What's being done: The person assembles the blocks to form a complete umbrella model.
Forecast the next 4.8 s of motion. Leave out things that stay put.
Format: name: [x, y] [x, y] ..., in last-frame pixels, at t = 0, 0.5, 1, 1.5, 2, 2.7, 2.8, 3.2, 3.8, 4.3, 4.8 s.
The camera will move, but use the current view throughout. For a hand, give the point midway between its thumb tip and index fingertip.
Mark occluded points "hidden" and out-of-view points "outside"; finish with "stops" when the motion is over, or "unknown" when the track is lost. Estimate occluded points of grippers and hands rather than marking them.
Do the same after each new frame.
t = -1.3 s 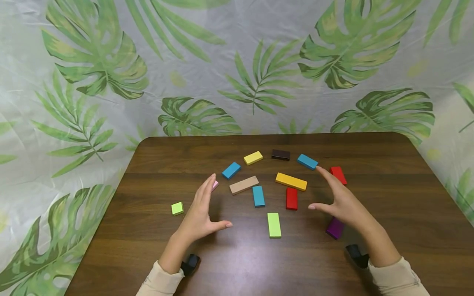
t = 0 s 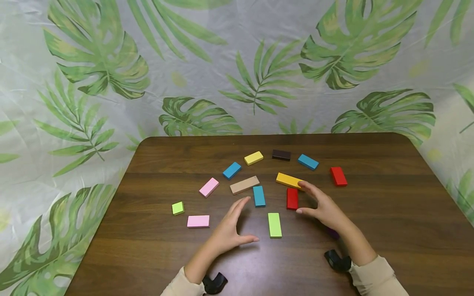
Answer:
red rectangular block: [293, 199] [293, 199] [293, 199] [292, 198] [287, 199] [279, 203] [279, 203] [277, 205] [274, 207] stops
left hand: [257, 216] [267, 222] [274, 223] [274, 222] [275, 225] stops
right hand: [300, 195] [298, 197] [297, 197] [296, 197] [292, 197] [284, 200] [283, 201] [281, 201] [279, 204] unknown

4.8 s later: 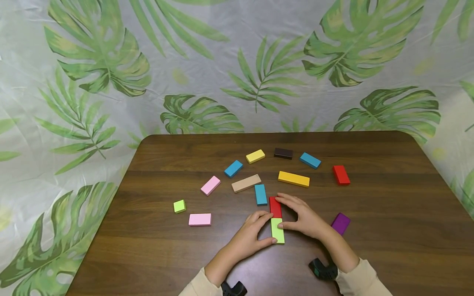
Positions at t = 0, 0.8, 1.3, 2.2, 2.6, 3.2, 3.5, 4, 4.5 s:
left hand: [278, 225] [278, 224] [279, 226] [280, 233] [280, 232] [268, 210] [262, 203] [261, 194] [262, 193]
right hand: [279, 210] [279, 214] [279, 215] [280, 222] unknown

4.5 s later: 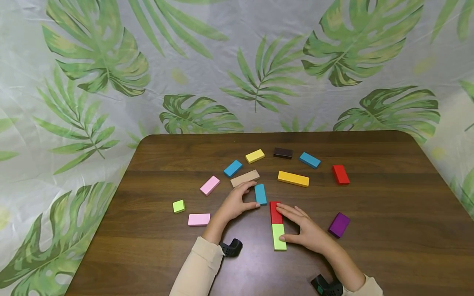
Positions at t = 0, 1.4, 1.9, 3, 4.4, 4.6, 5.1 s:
blue rectangular block: [261, 194] [272, 190] [272, 191] [274, 191] hidden [274, 193] [274, 193]
left hand: [261, 193] [273, 190] [273, 190] [275, 193] unknown

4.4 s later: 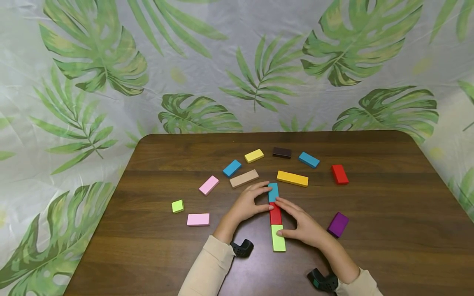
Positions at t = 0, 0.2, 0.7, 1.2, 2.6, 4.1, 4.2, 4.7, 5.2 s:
long tan block: [244, 178] [244, 178] [244, 178] [244, 178] [249, 176] [257, 178] stops

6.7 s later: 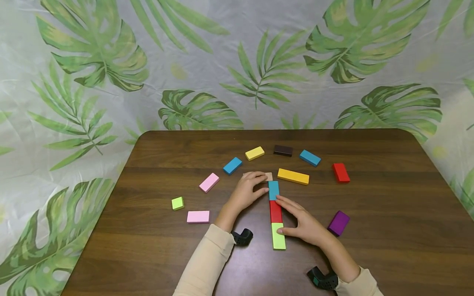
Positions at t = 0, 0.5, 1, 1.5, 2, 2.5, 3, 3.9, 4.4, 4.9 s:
left hand: [271, 182] [274, 190] stops

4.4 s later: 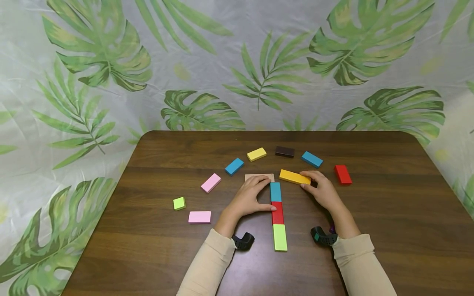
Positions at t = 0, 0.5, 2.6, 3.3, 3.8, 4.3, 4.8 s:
right hand: [303, 178] [300, 177] [297, 177] [302, 166] [316, 161] [338, 164] [346, 169]

